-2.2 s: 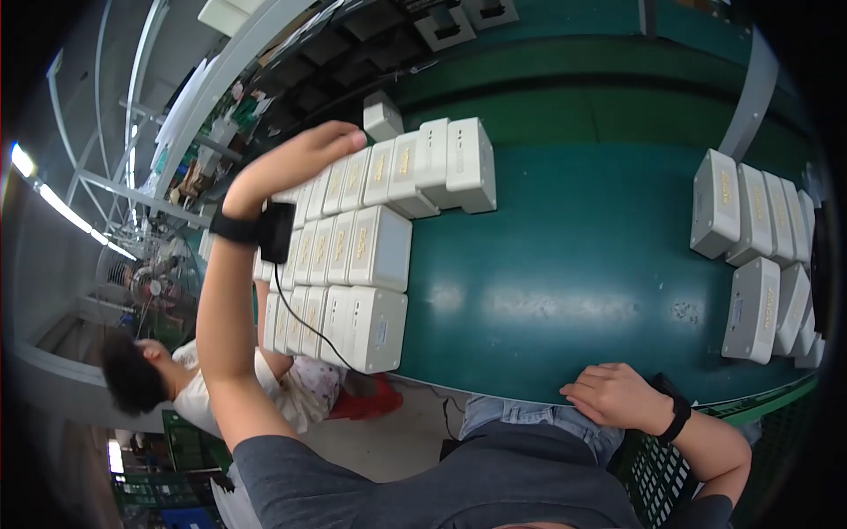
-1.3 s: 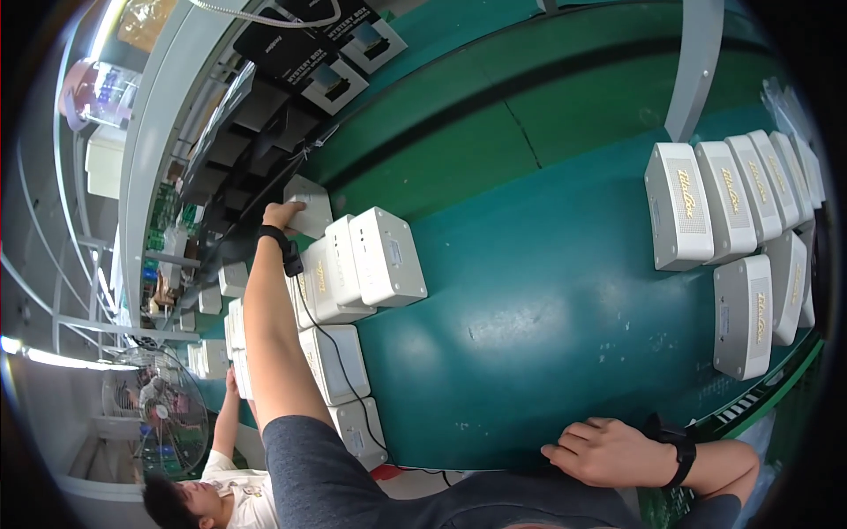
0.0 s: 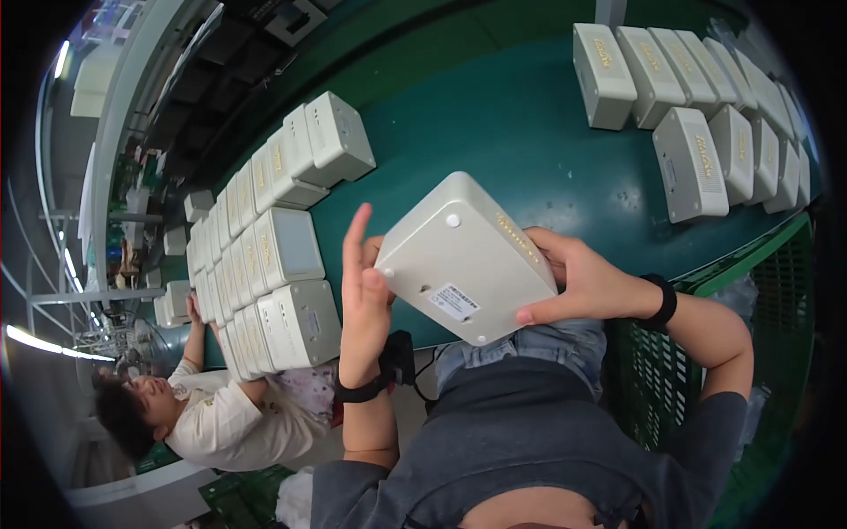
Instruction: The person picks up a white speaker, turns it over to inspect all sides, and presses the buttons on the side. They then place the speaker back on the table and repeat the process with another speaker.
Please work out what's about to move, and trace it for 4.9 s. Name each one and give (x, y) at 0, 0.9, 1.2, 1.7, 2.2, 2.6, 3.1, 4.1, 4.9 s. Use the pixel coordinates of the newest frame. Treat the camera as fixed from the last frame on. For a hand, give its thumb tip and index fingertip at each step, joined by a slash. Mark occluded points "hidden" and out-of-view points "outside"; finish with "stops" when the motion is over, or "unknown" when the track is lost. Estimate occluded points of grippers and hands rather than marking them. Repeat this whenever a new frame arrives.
white speaker with gold logo: (466, 259) (458, 273) (477, 270) (467, 262) (463, 245) (452, 241) (444, 252) (451, 319) (474, 265)
left hand: (371, 281)/(363, 216) (383, 315)/(389, 245) (411, 309)/(401, 218) (443, 307)/(391, 243) (414, 286)/(374, 208) (370, 234)/(406, 204) (364, 239)/(404, 207) (402, 365)/(373, 275) (376, 274)/(419, 199)
right hand: (522, 317)/(498, 248) (512, 323)/(494, 229) (518, 307)/(512, 236) (516, 273)/(515, 200) (540, 214)/(497, 223) (515, 306)/(497, 217) (514, 328)/(487, 236) (516, 329)/(487, 259) (529, 215)/(499, 253)

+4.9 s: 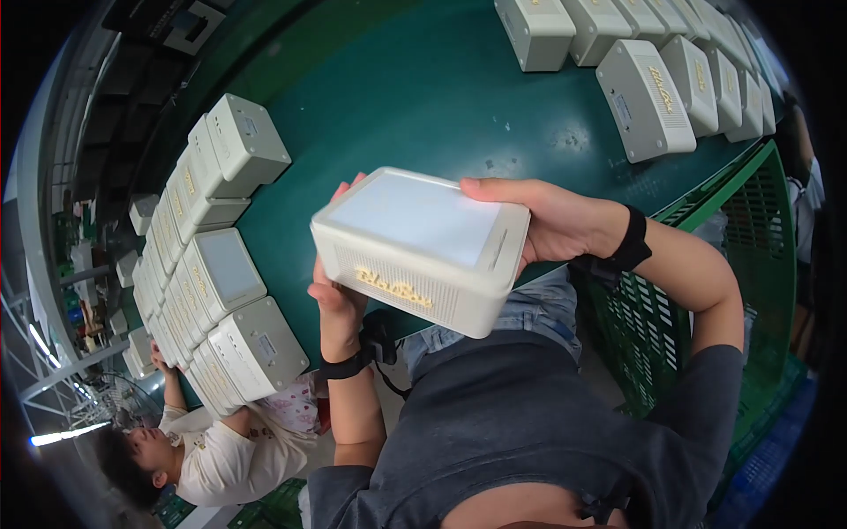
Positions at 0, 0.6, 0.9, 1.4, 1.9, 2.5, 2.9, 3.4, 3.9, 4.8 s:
white speaker with gold logo: (421, 249) (452, 262) (666, 174) (567, 181) (605, 101) (610, 107) stops
white speaker with gold logo: (144, 213) (144, 213) (144, 213) (144, 213) (144, 213) (144, 213) (144, 213) (144, 213) (144, 213) (157, 149)
left hand: (306, 293)/(343, 187) (414, 262)/(389, 221) (391, 339)/(318, 250) (336, 302)/(351, 320) (340, 301)/(351, 318) (336, 300)/(350, 315) (349, 294)/(362, 304) (358, 311)/(361, 315) (109, 200)/(120, 207) (136, 159)/(136, 171)
right hand: (474, 183)/(446, 229) (486, 287)/(436, 228) (715, 215)/(644, 134) (592, 222)/(594, 135) (613, 117)/(639, 72) (498, 295)/(487, 283) (518, 317)/(502, 303) (529, 318)/(509, 302) (526, 321)/(511, 302) (507, 305)/(491, 282)

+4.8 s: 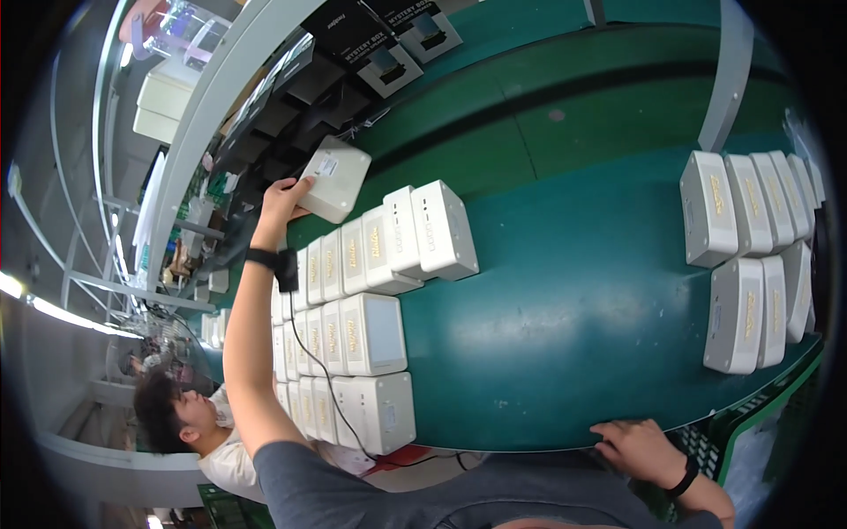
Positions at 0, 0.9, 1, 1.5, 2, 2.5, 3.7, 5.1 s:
white speaker with gold logo: (332, 179) (676, 388) (672, 396) (643, 400) (644, 398) (628, 415) (522, 390) (573, 416)
left hand: (311, 180)/(304, 188) (623, 487)/(677, 444) (620, 492)/(666, 458) (613, 478)/(639, 451) (610, 476)/(627, 431) (603, 476)/(603, 411) (449, 365)/(500, 346) (545, 416)/(548, 367)
right hand: (600, 449)/(597, 428) (738, 372)/(668, 338) (735, 375)/(663, 343) (706, 376)/(638, 353) (685, 429)/(657, 349) (615, 462)/(655, 377) (650, 445)/(655, 373) (612, 462)/(609, 404)

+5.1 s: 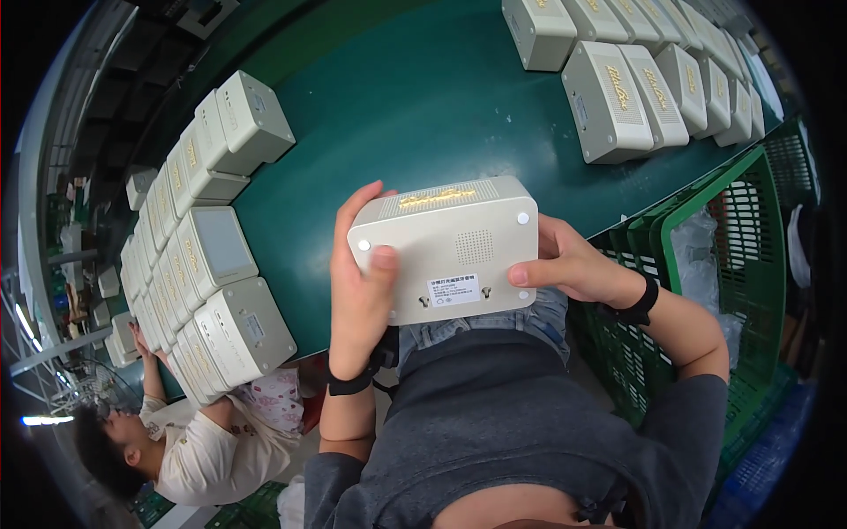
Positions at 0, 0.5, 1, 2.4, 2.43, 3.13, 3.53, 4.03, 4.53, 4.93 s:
white speaker with gold logo: (443, 250) (467, 207) (485, 177) (393, 247) (400, 243) (439, 246) (436, 246) (443, 219) (420, 275) (427, 288)
left hand: (379, 229)/(378, 189) (467, 260)/(376, 169) (438, 229)/(364, 175) (286, 290)/(348, 217) (291, 283)/(354, 214) (402, 304)/(382, 208) (424, 290)/(356, 202) (456, 286)/(388, 200) (400, 320)/(386, 249) (418, 321)/(406, 255)
right hand: (512, 280)/(482, 223) (521, 233)/(499, 195) (532, 232)/(524, 165) (509, 253)/(457, 245) (517, 252)/(460, 246) (532, 236)/(463, 241) (526, 236)/(456, 238) (499, 262)/(455, 261) (508, 304)/(503, 270) (458, 304)/(418, 244)

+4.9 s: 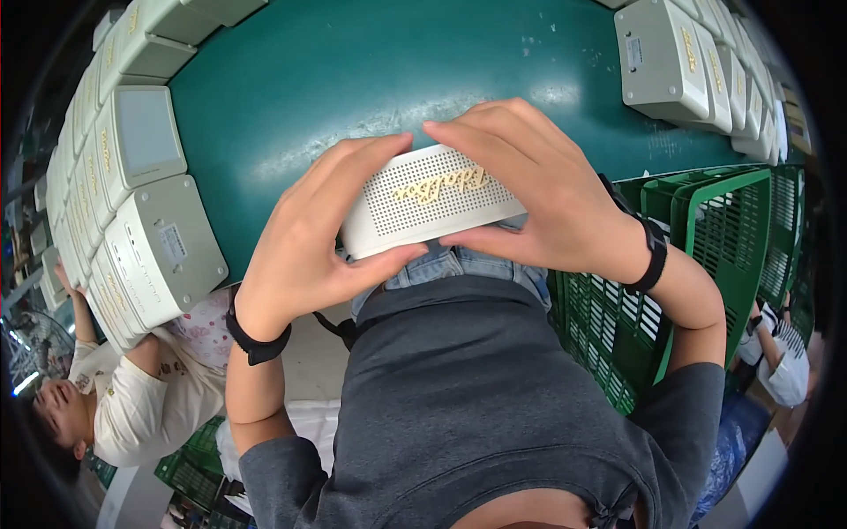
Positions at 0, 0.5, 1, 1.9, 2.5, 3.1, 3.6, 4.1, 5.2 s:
white speaker with gold logo: (434, 198) (450, 264) (447, 300) (452, 322) (442, 286) (514, 179) (534, 184) (513, 189) (337, 135)
left hand: (409, 245)/(413, 145) (427, 313)/(425, 218) (430, 343)/(431, 255) (442, 359)/(439, 282) (424, 341)/(410, 256) (481, 300)/(467, 158) (508, 298)/(516, 173) (493, 261)/(474, 137) (228, 142)/(307, 94)
right hand: (469, 229)/(438, 130) (486, 305)/(451, 200) (473, 334)/(448, 246) (480, 357)/(455, 274) (491, 333)/(461, 213) (643, 162)/(525, 62) (671, 169)/(540, 72) (620, 158)/(525, 74) (366, 295)/(363, 23)

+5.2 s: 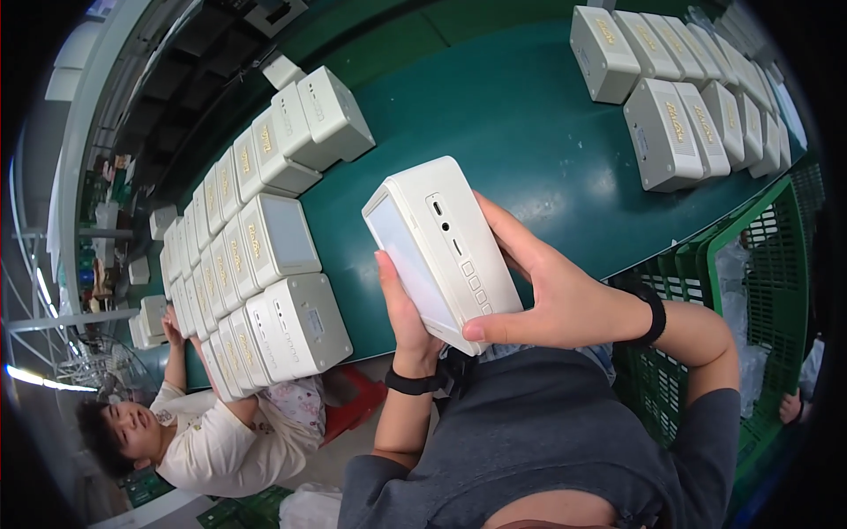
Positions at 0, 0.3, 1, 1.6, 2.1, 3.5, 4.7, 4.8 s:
white speaker with gold logo: (443, 254) (448, 262) (496, 254) (483, 270) (484, 264) (620, 135) stops
white speaker with gold logo: (282, 73) (282, 73) (282, 73) (282, 73) (282, 73) (300, 84) hidden hidden
left hand: (373, 255)/(421, 224) (374, 262)/(421, 227) (502, 296)/(460, 215) (477, 300)/(461, 241) (474, 293)/(456, 244) (309, 40)/(286, 27) (356, 307)/(328, 315) (361, 293)/(315, 266)
right hand: (472, 341)/(460, 193) (478, 350)/(472, 201) (545, 271)/(556, 167) (504, 294)/(486, 231) (502, 285)/(491, 214) (585, 264)/(582, 256) (577, 229)/(572, 223) (578, 229)/(573, 223)

